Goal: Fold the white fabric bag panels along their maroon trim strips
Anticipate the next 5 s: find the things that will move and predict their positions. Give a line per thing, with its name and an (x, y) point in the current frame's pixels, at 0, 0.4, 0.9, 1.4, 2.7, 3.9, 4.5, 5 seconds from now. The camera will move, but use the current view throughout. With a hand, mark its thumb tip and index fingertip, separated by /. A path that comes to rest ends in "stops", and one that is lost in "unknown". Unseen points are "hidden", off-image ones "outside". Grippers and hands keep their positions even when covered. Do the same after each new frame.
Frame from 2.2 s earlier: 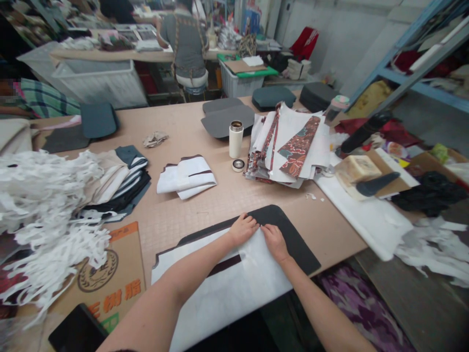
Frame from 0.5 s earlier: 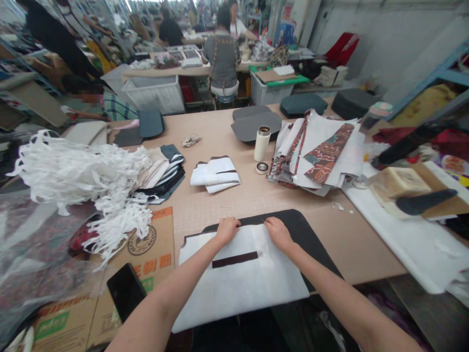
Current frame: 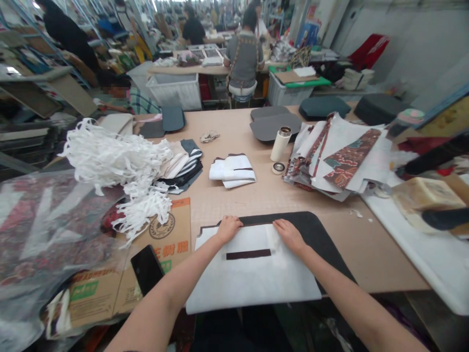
left hand: (240, 227)/(242, 227) (229, 228)/(230, 229) (215, 230)/(218, 230) (209, 232)/(211, 231) (200, 242)/(203, 239) (203, 233)/(207, 233) (203, 241)/(206, 232) (204, 239)/(206, 232)
right hand: (280, 229)/(273, 225) (242, 227)/(237, 224) (252, 227)/(247, 227) (233, 234)/(229, 234) (208, 236)/(205, 234) (208, 235)/(206, 234) (241, 233)/(239, 231) (297, 309)/(291, 291)

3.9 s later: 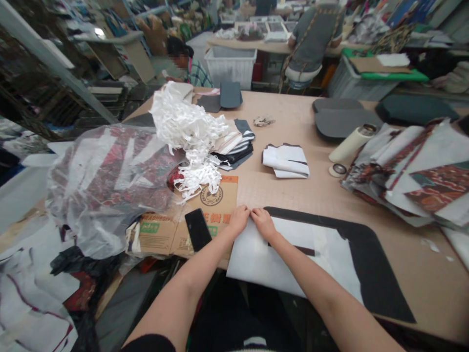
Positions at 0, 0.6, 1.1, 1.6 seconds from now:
right hand: (252, 214)/(249, 213) (287, 222)/(282, 219) (340, 310)/(334, 292) (345, 325)/(336, 308)

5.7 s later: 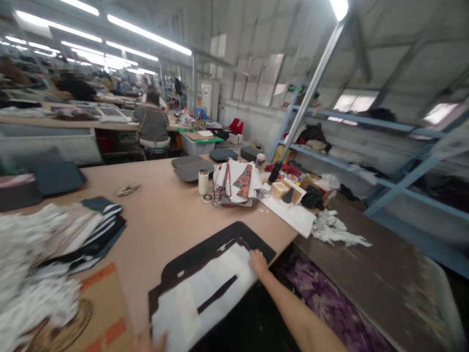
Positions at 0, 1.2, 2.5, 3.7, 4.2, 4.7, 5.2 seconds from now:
white fabric panel with maroon trim: (205, 296) (231, 308) (211, 290) (212, 288) (212, 288) (215, 285) (215, 285)
left hand: (163, 326)/(157, 323) (139, 322)/(140, 321) (229, 241)/(232, 236) (232, 240)/(234, 238) (231, 241)/(234, 239) (221, 240)/(222, 241) (221, 246)/(221, 245)
right hand: (253, 262)/(251, 257) (254, 233)/(253, 232) (235, 241)/(231, 239) (240, 244)/(236, 242) (240, 244)/(235, 241) (231, 235)/(225, 234) (229, 242)/(224, 242)

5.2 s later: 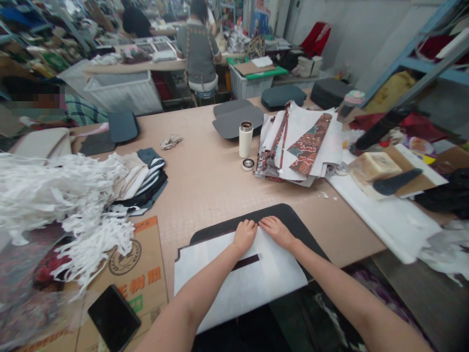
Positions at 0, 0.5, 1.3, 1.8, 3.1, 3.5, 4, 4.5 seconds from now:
left hand: (255, 230)/(256, 228) (230, 239)/(232, 235) (197, 249)/(201, 246) (196, 250)/(197, 246) (179, 265)/(182, 259) (178, 268)/(183, 261) (178, 272)/(183, 260) (173, 266)/(179, 262)
right hand: (266, 228)/(259, 225) (244, 236)/(238, 232) (254, 237)/(246, 233) (208, 241)/(206, 240) (188, 248)/(189, 249) (187, 257)/(182, 257) (187, 260)/(178, 257) (188, 251)/(187, 251)

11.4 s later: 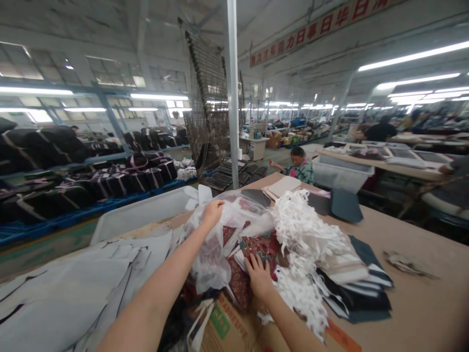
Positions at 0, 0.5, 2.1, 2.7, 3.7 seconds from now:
large translucent plastic bag: (220, 233) (217, 235) (248, 249) stops
left hand: (220, 207)/(225, 203) (223, 208)/(227, 205) outside unknown
right hand: (255, 276)/(246, 259) (267, 254)/(265, 247) unknown

